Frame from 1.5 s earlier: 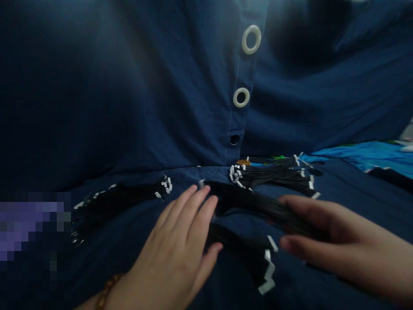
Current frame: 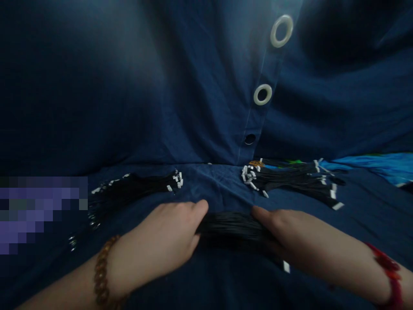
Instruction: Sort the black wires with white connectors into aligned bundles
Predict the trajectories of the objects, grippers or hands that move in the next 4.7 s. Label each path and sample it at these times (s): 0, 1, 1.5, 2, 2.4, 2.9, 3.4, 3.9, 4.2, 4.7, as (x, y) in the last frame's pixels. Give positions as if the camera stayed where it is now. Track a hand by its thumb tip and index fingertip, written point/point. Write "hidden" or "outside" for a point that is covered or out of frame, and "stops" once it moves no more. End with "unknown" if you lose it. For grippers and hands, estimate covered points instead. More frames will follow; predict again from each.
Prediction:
thick bundle of black wires with white connectors: (234, 231) (270, 193) (291, 177) (300, 189) (306, 189) (308, 185) stops
single black wire harness with white connectors: hidden hidden hidden hidden hidden (127, 178) (179, 220) (255, 232) (259, 234) (259, 234)
left hand: (199, 231)/(204, 226) (238, 282)/(263, 273) unknown
right hand: (266, 238)/(256, 232) (275, 200)/(270, 198) (272, 177)/(269, 171) (277, 186)/(280, 175) (277, 185)/(278, 175) (272, 192)/(270, 187) (266, 187)/(254, 186) (249, 213)/(243, 208) (259, 200)/(255, 196) (263, 200)/(261, 195)

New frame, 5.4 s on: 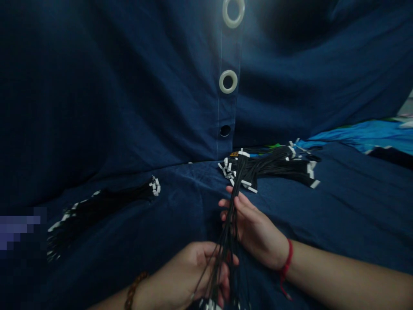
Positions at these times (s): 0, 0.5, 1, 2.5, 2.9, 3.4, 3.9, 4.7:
single black wire harness with white connectors: (228, 237) (226, 237) (223, 234) (226, 237) (225, 237) (234, 232) (233, 235) (242, 228)
left hand: (236, 263)/(238, 265) (235, 280)/(227, 260) (227, 258)/(225, 250) (210, 244)/(207, 254) (205, 242)/(203, 251) (182, 233)/(191, 244) unknown
right hand: (234, 198)/(227, 189) (227, 212)/(220, 194) (225, 224)/(216, 197) (228, 227)/(220, 217) (227, 220)/(213, 212) (227, 215)/(224, 223) (223, 217)/(220, 211) (226, 208)/(217, 205)

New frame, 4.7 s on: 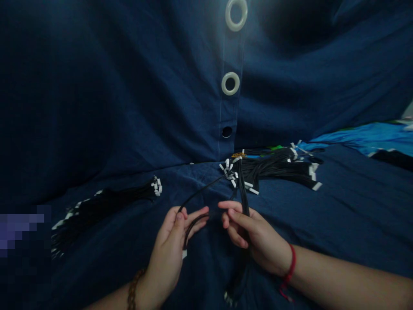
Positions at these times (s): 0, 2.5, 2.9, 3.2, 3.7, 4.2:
single black wire harness with white connectors: (244, 228) (254, 243) (230, 261) (225, 257) (210, 263) (202, 271)
right hand: (228, 208)/(219, 205) (231, 224)/(231, 256) (224, 305)/(211, 235) outside/(208, 240) outside/(199, 239) (217, 274)/(207, 241)

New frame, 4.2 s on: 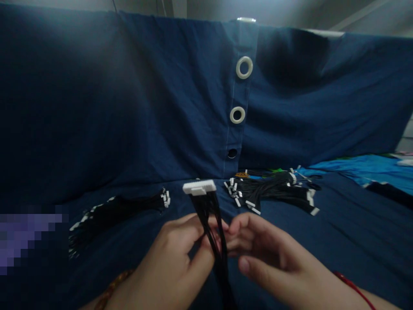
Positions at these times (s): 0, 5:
single black wire harness with white connectors: (221, 263) (265, 256)
left hand: (216, 234)/(234, 229) (211, 234)/(220, 238)
right hand: (232, 263)/(225, 240) (338, 220)/(322, 220)

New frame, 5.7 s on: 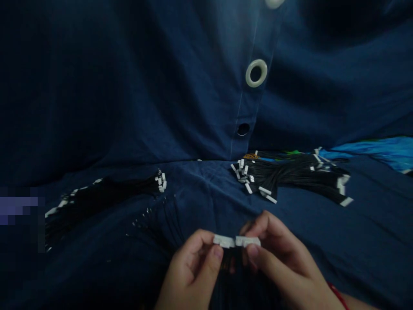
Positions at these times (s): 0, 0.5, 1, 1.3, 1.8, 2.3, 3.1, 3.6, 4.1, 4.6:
single black wire harness with white connectors: (232, 263) (233, 274) (232, 269) (232, 269) (234, 273) (235, 277) (233, 265) (230, 268) (231, 277) (246, 280)
left hand: (224, 245)/(230, 252) (229, 251)/(230, 263) (229, 248)/(229, 261) (229, 252)/(227, 262) (236, 254)/(233, 268) (232, 255)/(230, 264) (225, 241)/(218, 250) (227, 243)/(218, 254) (234, 253)/(222, 262) (217, 288)/(238, 294)
right hand: (248, 243)/(249, 251) (240, 256)/(251, 260) (235, 248)/(230, 238) (232, 249)/(223, 244) (232, 247)/(222, 255) (235, 246)/(223, 252) (245, 241)/(245, 240) (232, 250)/(228, 254) (231, 256)/(225, 259) (238, 243)/(239, 250)

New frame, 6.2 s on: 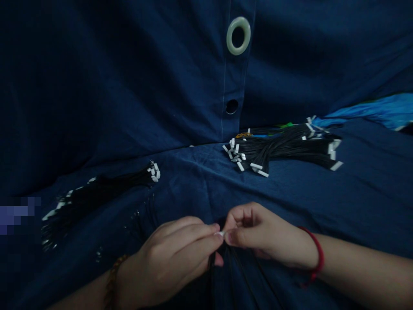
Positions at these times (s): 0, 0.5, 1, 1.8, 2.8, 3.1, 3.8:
single black wire harness with white connectors: (225, 261) (248, 238) (243, 228) (231, 254) (223, 268) (221, 268) (218, 263)
left hand: (211, 252)/(225, 243) (224, 234)/(219, 247) (220, 223)/(217, 236) (220, 231)/(219, 234) (228, 254)/(228, 246) (226, 245)/(228, 245) (221, 243)/(223, 247)
right hand: (222, 238)/(230, 241) (219, 241)/(230, 244) (219, 243)/(226, 246) (220, 244)/(225, 247) (216, 248)/(230, 247) (217, 248)/(231, 250) (238, 268)/(217, 247)

